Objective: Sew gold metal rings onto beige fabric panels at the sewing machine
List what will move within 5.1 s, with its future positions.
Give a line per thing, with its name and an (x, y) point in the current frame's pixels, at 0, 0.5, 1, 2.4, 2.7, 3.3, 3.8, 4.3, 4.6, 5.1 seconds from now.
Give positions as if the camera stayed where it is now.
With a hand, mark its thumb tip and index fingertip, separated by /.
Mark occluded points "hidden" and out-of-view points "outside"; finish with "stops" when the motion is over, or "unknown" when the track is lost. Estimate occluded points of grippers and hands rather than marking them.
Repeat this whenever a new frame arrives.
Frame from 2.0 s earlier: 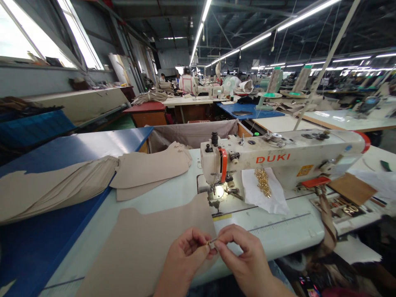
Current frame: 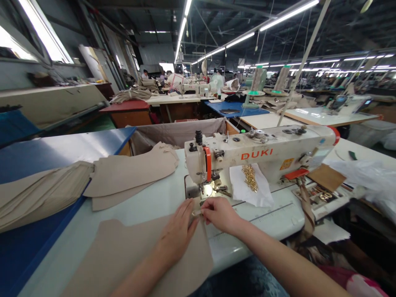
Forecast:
beige fabric panel: (141, 257) (140, 260) (143, 258) (141, 260) (141, 259) (142, 259) (142, 260) (142, 260) (142, 260) (149, 245)
small beige fabric tab: (197, 212) (196, 207) (197, 203) (200, 209) (200, 212) (199, 210) (200, 209) (200, 209) (199, 207) (201, 200)
left hand: (196, 219)/(197, 202) (193, 209)/(197, 211) (195, 208)/(198, 214) (198, 207)/(200, 213) (199, 208)/(200, 213) (200, 207)/(201, 213) (199, 207)/(201, 212) (200, 208)/(202, 212) (198, 209)/(202, 210) (201, 203)/(205, 201)
right hand: (204, 214)/(202, 217) (201, 209)/(198, 215) (203, 204)/(201, 207) (204, 230)/(205, 227) (203, 229)/(203, 229) (203, 225)/(202, 225) (203, 223)/(204, 225) (203, 222)/(202, 223) (201, 221)/(201, 220) (204, 213)/(205, 213)

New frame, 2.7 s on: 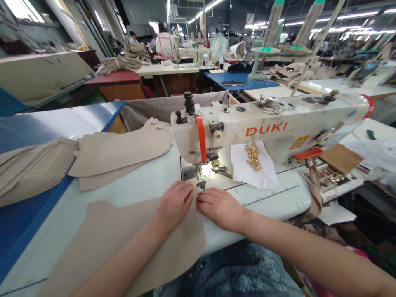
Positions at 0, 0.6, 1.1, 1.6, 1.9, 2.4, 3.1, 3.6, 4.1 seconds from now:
beige fabric panel: (129, 242) (130, 241) (130, 242) (130, 242) (130, 242) (138, 226) (147, 206) (148, 209) (142, 215)
small beige fabric tab: (195, 193) (194, 192) (194, 190) (194, 190) (194, 189) (196, 181) (198, 172) (198, 172) (197, 176)
left hand: (193, 189)/(195, 194) (195, 189)/(196, 194) (193, 189)/(196, 194) (195, 189)/(197, 194) (193, 191)/(197, 192) (196, 184)/(201, 182) (197, 174)/(202, 174) (197, 175)/(202, 174) (196, 182)/(202, 175)
right hand: (198, 211)/(198, 210) (198, 207)/(197, 206) (197, 205)/(199, 206) (197, 204)/(198, 204) (196, 203)/(196, 201) (200, 194)/(201, 193) (202, 181)/(201, 183) (202, 183)/(200, 182) (201, 189)/(201, 188)

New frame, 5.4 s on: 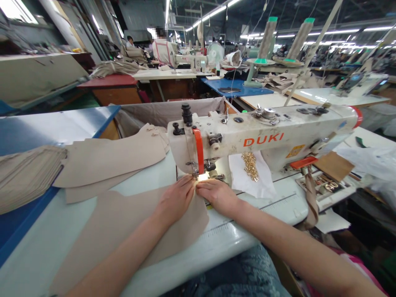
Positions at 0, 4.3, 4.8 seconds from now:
beige fabric panel: (136, 228) (104, 158) (104, 158)

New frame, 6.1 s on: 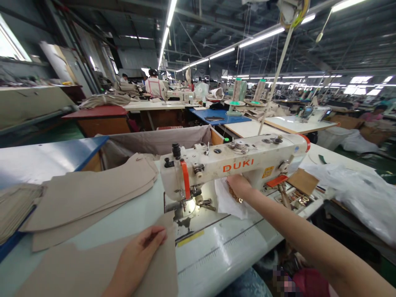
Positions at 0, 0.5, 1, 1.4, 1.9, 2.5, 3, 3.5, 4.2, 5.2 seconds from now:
small beige fabric tab: hidden hidden hidden hidden (173, 256) (169, 261) (171, 260) (171, 262) (163, 276) (167, 286)
gold metal ring: hidden hidden hidden hidden (181, 249) (173, 255) (174, 255) (174, 255) (168, 272) (169, 280)
left hand: (165, 231)/(166, 235) (165, 232)/(167, 234) (165, 232)/(167, 234) (163, 232)/(165, 234) (170, 263)/(176, 262) (165, 277)/(170, 275) (167, 272)/(169, 275) (171, 261)/(174, 267) (169, 267)/(172, 264) (167, 287)/(163, 288)

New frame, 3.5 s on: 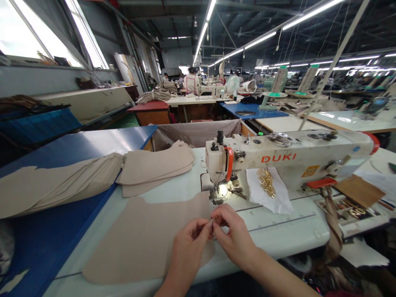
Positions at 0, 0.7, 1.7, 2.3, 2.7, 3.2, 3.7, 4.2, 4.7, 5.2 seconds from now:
beige fabric panel: (151, 236) (151, 236) (151, 236) (151, 236) (151, 236) (151, 236) (154, 244) stops
small beige fabric tab: (211, 224) (206, 232) (208, 240) (211, 233) (213, 230) (213, 231) (210, 209) (208, 205) stops
gold metal ring: (213, 220) (210, 230) (210, 236) (213, 230) (216, 229) (216, 231) (214, 209) hidden hidden hidden
left hand: (211, 224)/(212, 229) (211, 227)/(211, 227) (209, 240)/(205, 240) (213, 233)/(207, 230) (211, 232)/(207, 231) (210, 223)/(208, 222) (206, 215)/(206, 200) (206, 206)/(209, 210) stops
right hand: (217, 225)/(211, 220) (210, 229)/(215, 227) (213, 241)/(214, 246) (215, 233)/(215, 236) (215, 232)/(215, 234) (219, 229)/(217, 236) (215, 210)/(216, 212) (210, 207)/(210, 210) (217, 205)/(213, 208) (215, 236)/(217, 233)

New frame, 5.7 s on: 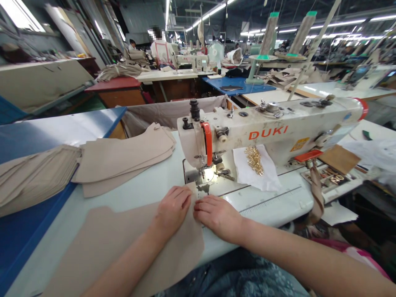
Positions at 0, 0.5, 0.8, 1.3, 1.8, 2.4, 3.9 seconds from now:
beige fabric panel: (127, 247) (129, 245) (130, 244) (131, 243) (130, 242) (129, 244) (152, 213)
small beige fabric tab: (193, 196) (194, 195) (194, 194) (193, 193) (194, 192) (192, 194) (202, 177)
left hand: (191, 195)/(194, 197) (192, 194)/(196, 197) (192, 194)/(196, 196) (192, 194)/(196, 196) (193, 194)/(196, 197) (190, 197)/(196, 196) (201, 177)/(205, 178)
right hand: (196, 218)/(197, 220) (196, 218)/(197, 219) (196, 218)/(196, 218) (196, 206)/(194, 203) (196, 206)/(194, 205) (195, 206)/(195, 205) (206, 187)/(206, 187)

